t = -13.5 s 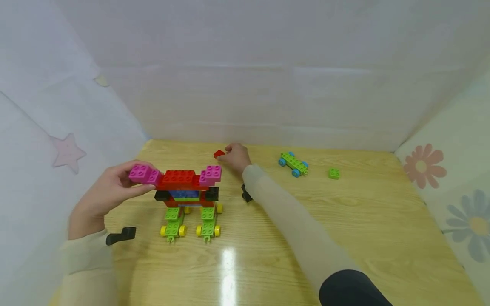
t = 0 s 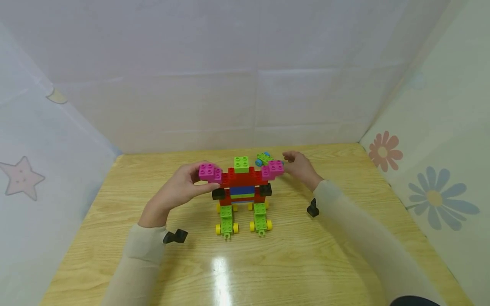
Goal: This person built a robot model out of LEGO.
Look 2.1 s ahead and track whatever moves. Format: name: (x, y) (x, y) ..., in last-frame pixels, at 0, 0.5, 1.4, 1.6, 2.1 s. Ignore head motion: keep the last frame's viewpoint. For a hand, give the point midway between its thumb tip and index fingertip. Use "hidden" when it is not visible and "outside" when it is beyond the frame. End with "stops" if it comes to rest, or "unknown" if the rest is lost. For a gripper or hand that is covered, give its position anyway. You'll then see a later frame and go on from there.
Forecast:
green LEGO car base with blue wheels: (268, 161) (268, 161) (270, 160) (270, 160) (272, 148)

